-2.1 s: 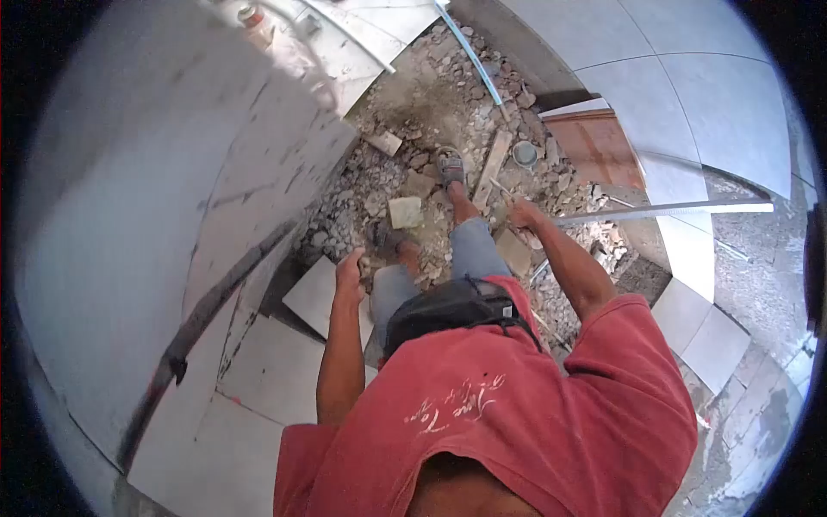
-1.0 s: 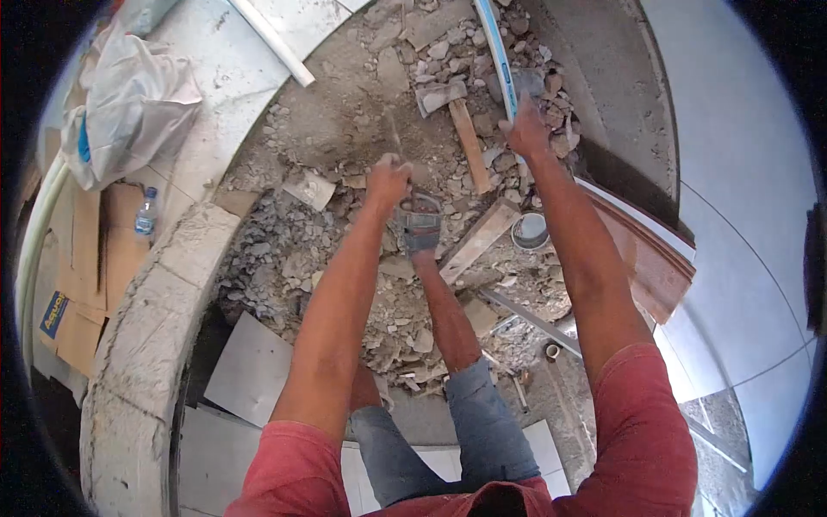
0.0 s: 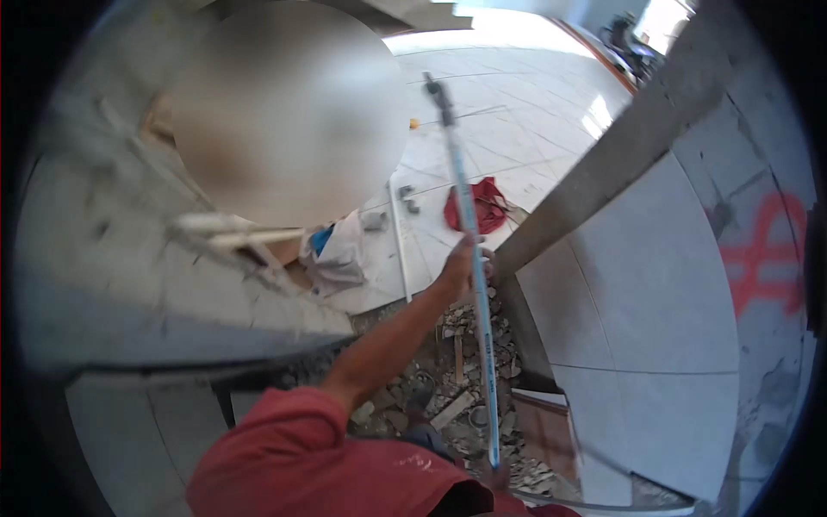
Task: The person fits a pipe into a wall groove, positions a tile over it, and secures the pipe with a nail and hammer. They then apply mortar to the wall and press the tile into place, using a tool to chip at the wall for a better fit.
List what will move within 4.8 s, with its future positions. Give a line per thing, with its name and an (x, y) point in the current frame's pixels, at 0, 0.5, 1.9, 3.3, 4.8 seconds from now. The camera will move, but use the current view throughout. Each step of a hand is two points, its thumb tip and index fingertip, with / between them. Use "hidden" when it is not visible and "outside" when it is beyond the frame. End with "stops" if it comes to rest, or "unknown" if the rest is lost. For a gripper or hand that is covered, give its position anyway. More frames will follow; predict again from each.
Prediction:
white PVC pipe with gray elbow fitting: (476, 258) (327, 341) (202, 396) (179, 384) (186, 374)
left hand: (472, 233)/(483, 241) (364, 370)/(366, 351) (218, 396)/(219, 393) (208, 373)/(205, 365) (223, 353)/(225, 352)
right hand: (482, 461)/(489, 458) (342, 382)/(339, 349) (271, 417)/(275, 410) (162, 375)/(163, 365) (161, 374)/(157, 359)

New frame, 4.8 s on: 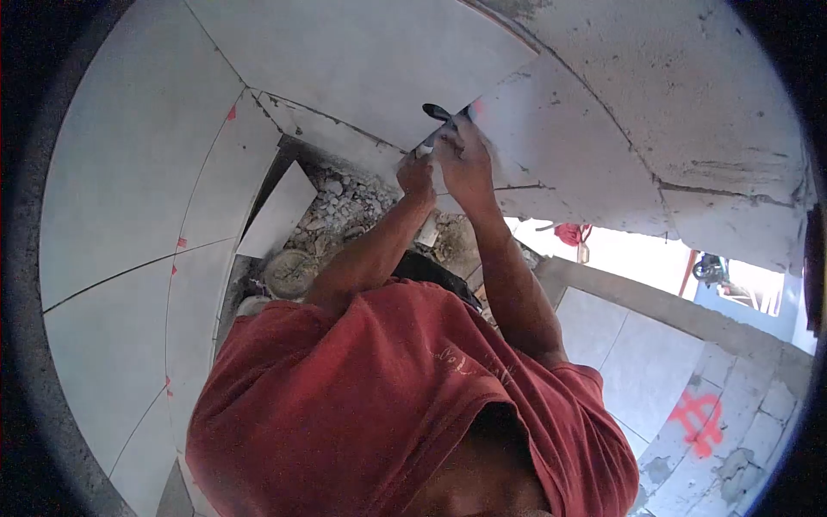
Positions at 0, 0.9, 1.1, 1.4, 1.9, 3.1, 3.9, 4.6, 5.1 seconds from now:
left hand: (424, 153)/(423, 152) (415, 160)/(406, 168) (389, 150)/(398, 147) (385, 142)/(397, 133) (386, 136)/(400, 125) (381, 130)/(400, 118) (380, 129)/(404, 113) (384, 126)/(406, 113) (393, 113)/(414, 103)

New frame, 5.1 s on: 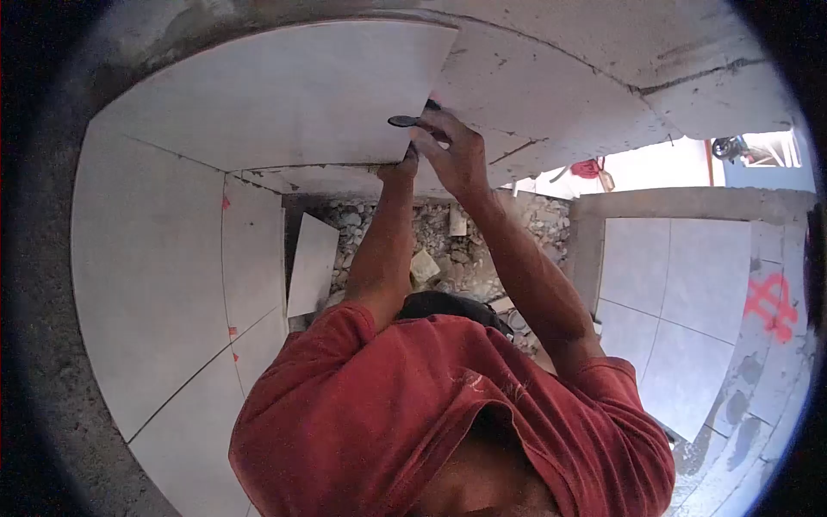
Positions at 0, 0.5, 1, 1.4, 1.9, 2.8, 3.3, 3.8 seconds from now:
white PVC pipe with gray elbow fitting: (412, 150) (399, 109) (443, 215) (419, 193) (403, 190) (399, 190) (399, 189) (400, 182)
left hand: (368, 135)/(382, 117) (379, 137)/(395, 128) (381, 171)/(386, 170) (383, 135)/(389, 127) (391, 136)/(396, 127) (399, 136)/(398, 129) (410, 139)/(396, 133) (409, 134)/(394, 124)
right hand: (418, 136)/(423, 115) (415, 126)/(423, 114) (414, 126)/(418, 117) (415, 130)/(421, 114) (415, 117)/(417, 108) (417, 116)/(418, 108) (405, 183)/(410, 169) (399, 185)/(405, 172)

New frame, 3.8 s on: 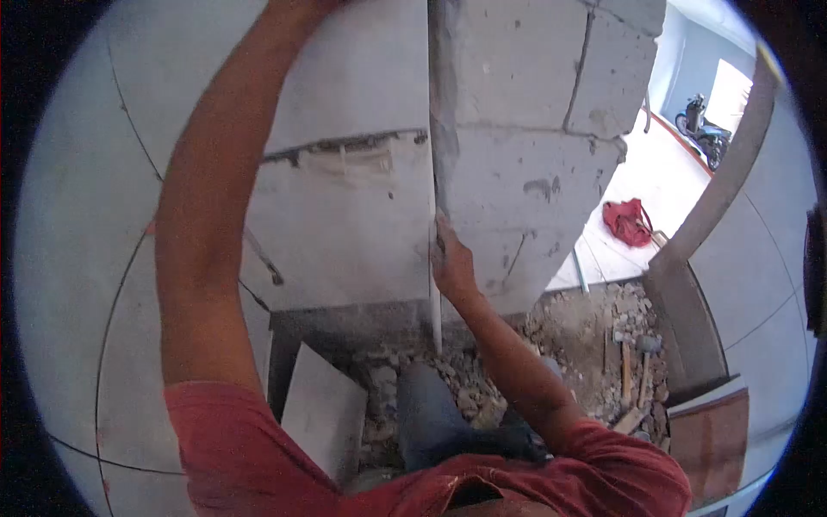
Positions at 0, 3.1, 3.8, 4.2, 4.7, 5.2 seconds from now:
white PVC pipe with gray elbow fitting: (433, 168) hidden hidden hidden (427, 208) (429, 217)

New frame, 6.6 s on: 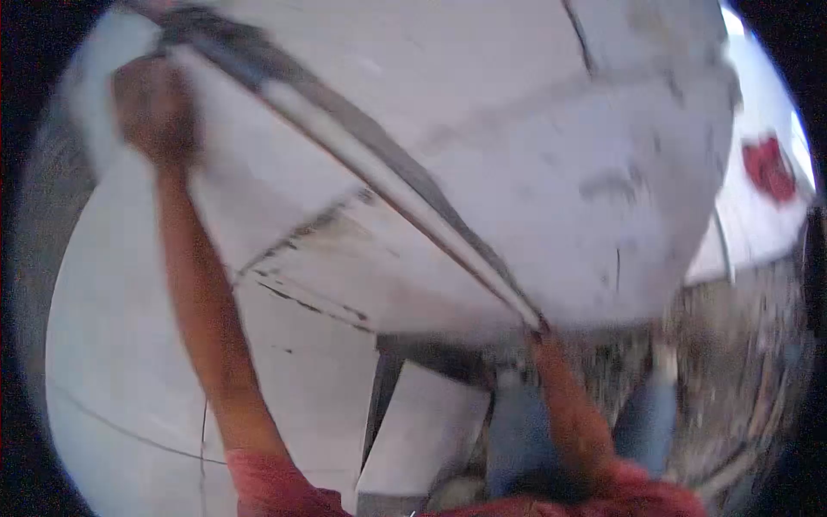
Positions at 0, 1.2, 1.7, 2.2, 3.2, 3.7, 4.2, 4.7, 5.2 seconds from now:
white PVC pipe with gray elbow fitting: (375, 171) (400, 163) (409, 170) (403, 174) (401, 190) (401, 198) (396, 194) (376, 179) (352, 195)
left hand: (171, 69)/(161, 60) (162, 71)/(162, 58) (160, 66)/(158, 60) (160, 55)/(151, 73) unknown

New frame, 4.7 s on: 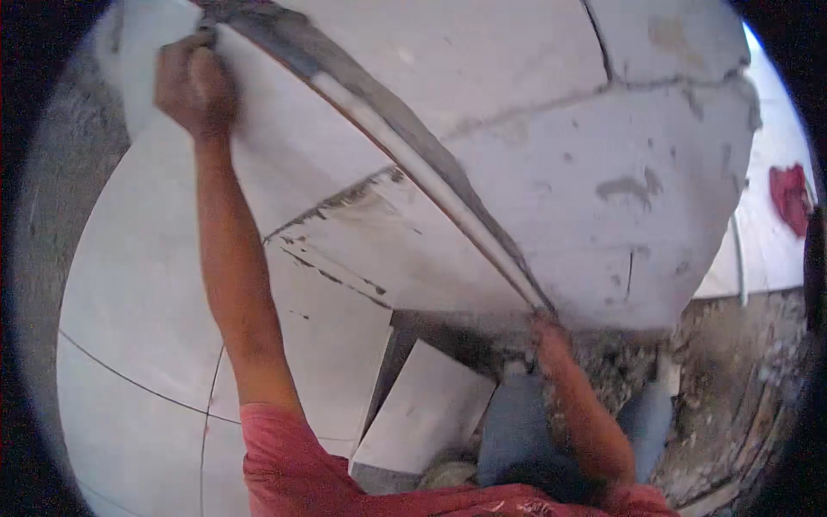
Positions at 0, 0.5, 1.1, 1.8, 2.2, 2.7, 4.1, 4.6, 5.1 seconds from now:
white PVC pipe with gray elbow fitting: (407, 162) (383, 175) (389, 200) (385, 208) (379, 214) (394, 216) hidden (504, 268) (462, 217)
left hand: (200, 44)/(208, 36) (201, 51)/(202, 44) (204, 53)/(198, 46) (200, 60)/(175, 46) (208, 55)/(174, 38) (217, 46)/(205, 15) unknown
right hand: (533, 320)/(532, 314) (375, 147)/(372, 99) (249, 51)/(275, 20) (244, 53)/(263, 35) (234, 63)/(251, 45) (225, 65)/(247, 35) unknown

